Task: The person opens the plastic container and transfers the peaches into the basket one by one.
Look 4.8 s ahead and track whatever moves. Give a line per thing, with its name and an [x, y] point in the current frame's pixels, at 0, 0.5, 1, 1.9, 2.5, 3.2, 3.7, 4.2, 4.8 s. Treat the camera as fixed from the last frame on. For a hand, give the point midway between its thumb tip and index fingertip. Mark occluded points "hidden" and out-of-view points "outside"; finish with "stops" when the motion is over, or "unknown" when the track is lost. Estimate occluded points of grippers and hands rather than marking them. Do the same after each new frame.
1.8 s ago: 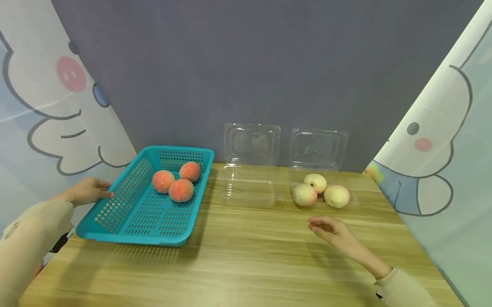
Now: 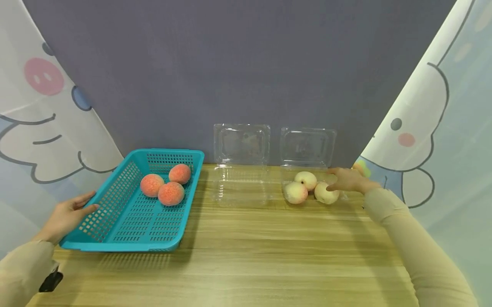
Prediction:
pale yellow peach with pink blush: [327, 194] [327, 194] [325, 193] [326, 190] [332, 185] [316, 182] [296, 179] [268, 174] [233, 171]
right hand: [329, 182] [321, 189] [321, 195] [324, 195] [330, 187] [312, 185] [290, 179] [260, 177] [224, 173]

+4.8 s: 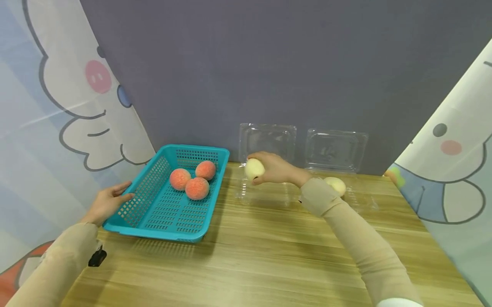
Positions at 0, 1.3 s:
pale yellow peach with pink blush: [257, 170] [187, 187]
right hand: [248, 172] [173, 192]

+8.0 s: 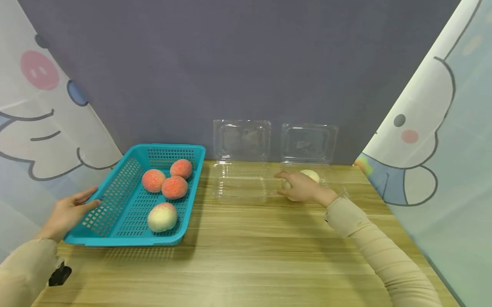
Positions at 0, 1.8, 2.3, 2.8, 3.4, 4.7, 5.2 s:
pale yellow peach with pink blush: [293, 188] [298, 190] [299, 187] [299, 178] [289, 173] [238, 171] [205, 171]
right hand: [275, 185] [291, 187] [292, 186] [291, 180] [281, 176] [228, 174] [194, 177]

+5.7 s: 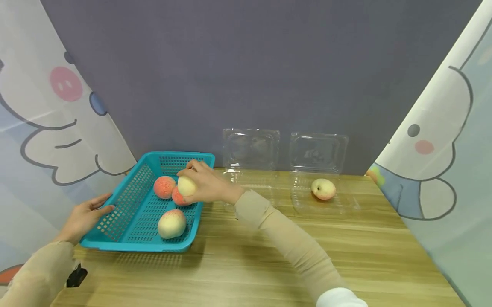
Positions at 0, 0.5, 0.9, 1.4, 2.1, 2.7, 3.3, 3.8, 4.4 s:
pale yellow peach with pink blush: [188, 185] [181, 200] [181, 204] [181, 204] [180, 211] [177, 217] stops
right hand: [175, 191] [167, 205] [168, 208] [168, 210] [167, 219] [164, 227] [165, 228] [163, 228] [163, 217]

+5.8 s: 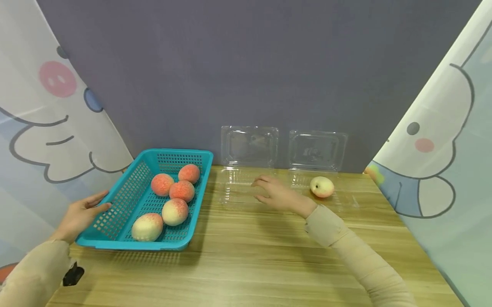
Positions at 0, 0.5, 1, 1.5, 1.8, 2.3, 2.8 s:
right hand: [252, 194] [280, 194] [306, 189] [315, 184] [316, 184] [314, 190] [314, 191]

